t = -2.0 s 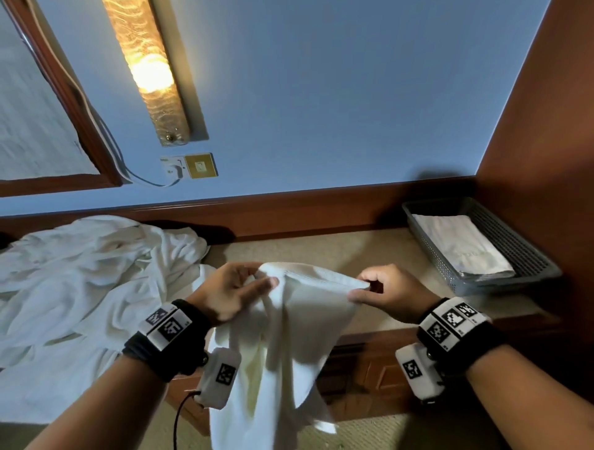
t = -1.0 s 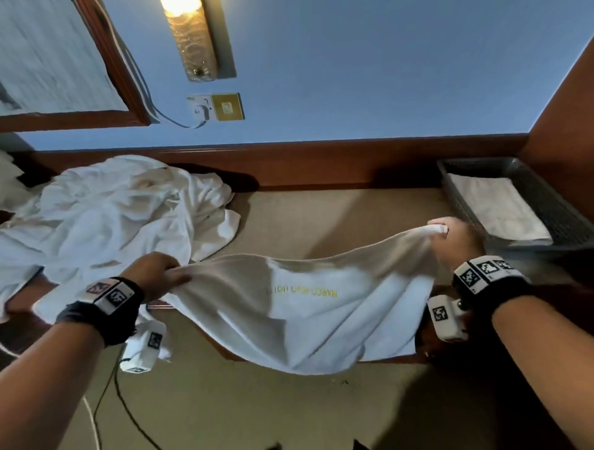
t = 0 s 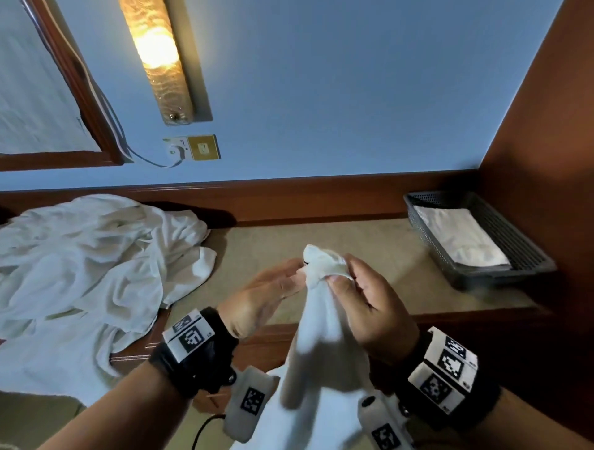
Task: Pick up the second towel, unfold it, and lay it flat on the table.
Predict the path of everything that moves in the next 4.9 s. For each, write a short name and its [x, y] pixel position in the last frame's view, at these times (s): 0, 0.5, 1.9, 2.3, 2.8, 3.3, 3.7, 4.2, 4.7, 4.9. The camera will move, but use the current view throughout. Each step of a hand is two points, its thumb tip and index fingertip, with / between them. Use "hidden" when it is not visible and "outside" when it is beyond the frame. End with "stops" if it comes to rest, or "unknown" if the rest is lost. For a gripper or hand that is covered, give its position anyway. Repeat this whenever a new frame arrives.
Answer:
white towel with gold hotel lettering: [318, 371] [318, 368] [295, 367] [314, 390] [333, 285] [332, 250] [329, 255] [322, 278] stops
left hand: [308, 279]/[320, 262] [338, 268]/[336, 277] [159, 334]/[143, 346] [203, 377]/[197, 386] [227, 209]/[220, 217] [240, 189]/[240, 191] [259, 218]/[244, 215] [295, 281]/[294, 264] [298, 293]/[298, 279] [307, 308]/[308, 295]
right hand: [335, 272]/[318, 266] [365, 261]/[344, 233] [438, 257]/[425, 260] [435, 341]/[429, 333] [457, 216]/[461, 202] [411, 191]/[414, 191] [380, 213]/[385, 206] [377, 273]/[367, 262] [408, 314]/[426, 302] [415, 319]/[434, 320]

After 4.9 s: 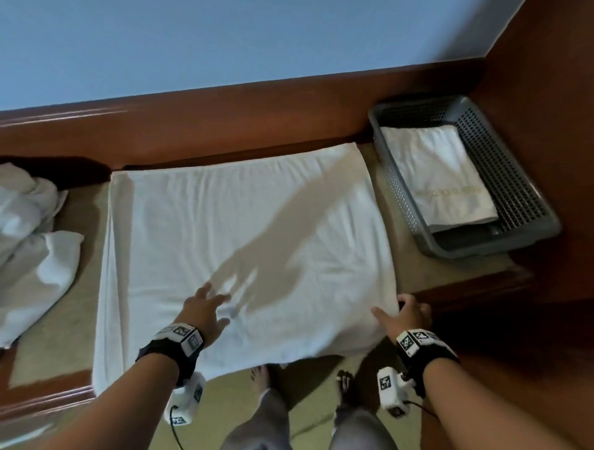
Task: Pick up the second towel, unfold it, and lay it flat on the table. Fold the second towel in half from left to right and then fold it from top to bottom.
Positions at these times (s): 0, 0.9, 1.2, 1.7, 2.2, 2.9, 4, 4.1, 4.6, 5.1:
white towel with gold hotel lettering: [246, 263] [250, 269] [248, 265] [250, 267] [258, 267] [263, 268] [279, 280] [279, 280] [274, 270] [258, 267]
left hand: [227, 317]/[229, 292] [272, 341]/[272, 318] [274, 338]/[264, 326] [259, 339]/[283, 319] [258, 339]/[280, 317] [258, 341]/[273, 317] [316, 323]/[293, 313] [316, 323]/[294, 315] [299, 339]/[298, 310] [127, 394]/[96, 367]
right hand: [371, 311]/[395, 305] [347, 342]/[333, 319] [353, 328]/[354, 301] [350, 346]/[332, 316] [405, 328]/[392, 317] [374, 375]/[376, 367] [436, 387]/[444, 396] [435, 381]/[452, 398] [408, 348]/[408, 330] [282, 336]/[270, 312]

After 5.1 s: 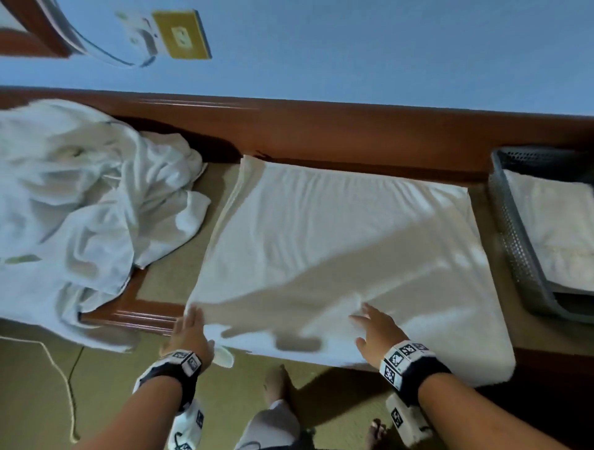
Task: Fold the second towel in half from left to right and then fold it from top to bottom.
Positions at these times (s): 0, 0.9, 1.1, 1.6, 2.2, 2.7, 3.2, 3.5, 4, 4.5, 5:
white towel with gold hotel lettering: [348, 264] [329, 256] [332, 255] [333, 258] [329, 258] [335, 269] [375, 284] [385, 278] [387, 292] [385, 301] [389, 277]
left hand: [210, 336]/[194, 305] [195, 298]/[182, 306] [204, 315]/[195, 309] [200, 327]/[184, 325] [182, 350]/[190, 347] [184, 339]/[183, 337] [374, 386]/[386, 366] [315, 369]/[291, 359] [303, 380]/[296, 367] [291, 417]/[287, 402] [273, 327]/[271, 323]
right hand: [357, 335]/[348, 310] [324, 330]/[314, 301] [324, 331]/[314, 302] [322, 332]/[314, 302] [314, 320]/[317, 304] [325, 342]/[321, 312] [432, 415]/[425, 387] [460, 433]/[449, 414] [364, 373]/[370, 375] [377, 407]/[381, 408] [392, 338]/[392, 333]

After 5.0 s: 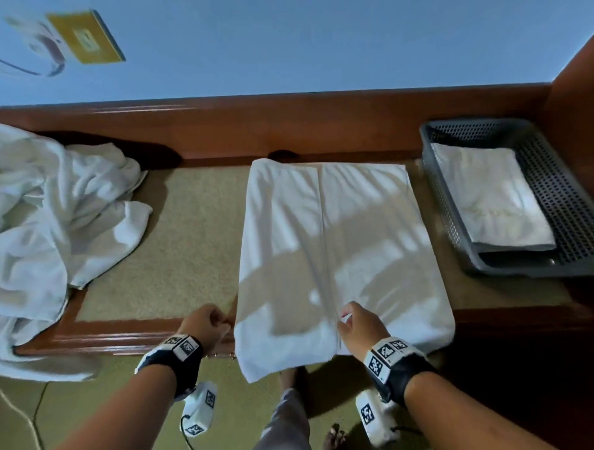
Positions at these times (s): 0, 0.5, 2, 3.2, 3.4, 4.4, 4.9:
white towel with gold hotel lettering: [334, 260] [328, 239] [332, 251] [297, 268] [296, 269] [300, 250] [294, 239]
left hand: [225, 327]/[222, 323] [239, 219]/[235, 220] [261, 282]/[240, 264] [259, 333]/[253, 337] [261, 351]/[258, 348] [286, 213]/[284, 212] [268, 183]/[262, 195]
right hand: [341, 319]/[341, 315] [321, 226]/[326, 220] [408, 295]/[448, 300] [341, 363]/[326, 333] [345, 356]/[337, 331] [332, 275]/[325, 262] [323, 245]/[320, 236]

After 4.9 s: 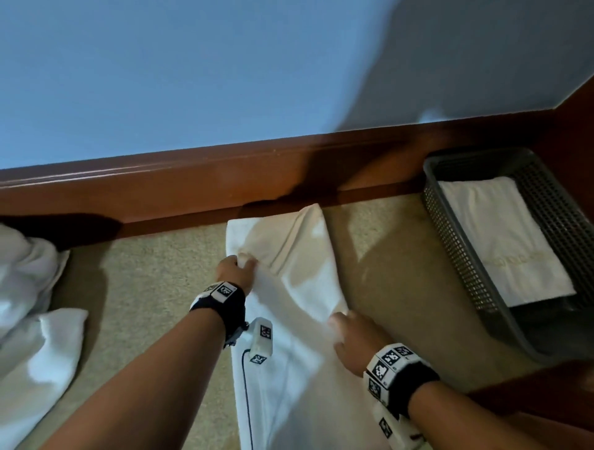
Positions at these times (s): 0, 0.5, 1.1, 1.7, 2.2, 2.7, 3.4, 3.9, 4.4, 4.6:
white towel with gold hotel lettering: [297, 329] [295, 323] [297, 335] [301, 358] [305, 371] [332, 444] outside outside [346, 383] [329, 349]
left hand: [250, 255]/[243, 266] [255, 249]/[248, 241] [264, 306]/[247, 329] [272, 424]/[269, 444] outside outside outside outside [301, 376]/[293, 369] [276, 312]/[267, 311]
right hand: [339, 339]/[329, 320] [345, 354]/[330, 315] [347, 381]/[338, 337] [379, 442]/[357, 392] outside/[368, 449] outside outside outside [407, 332]/[392, 314] [369, 284]/[369, 276]

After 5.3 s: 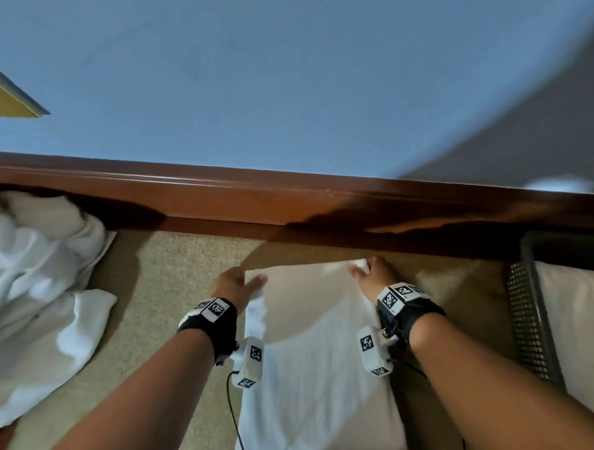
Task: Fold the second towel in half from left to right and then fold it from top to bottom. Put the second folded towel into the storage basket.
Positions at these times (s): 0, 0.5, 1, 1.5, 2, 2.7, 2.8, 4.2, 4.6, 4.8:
white towel with gold hotel lettering: [316, 357] [315, 387] [296, 377] [296, 358] [294, 359] outside outside outside hidden hidden
left hand: [266, 275]/[248, 287] [269, 311]/[261, 281] [220, 438]/[232, 417] [242, 414]/[232, 413] [261, 377]/[258, 370] outside/[533, 411] outside outside/[371, 449] unknown
right hand: [350, 267]/[364, 265] [368, 292]/[373, 288] outside/[375, 439] [346, 429]/[357, 419] [333, 373]/[354, 368] outside outside outside unknown

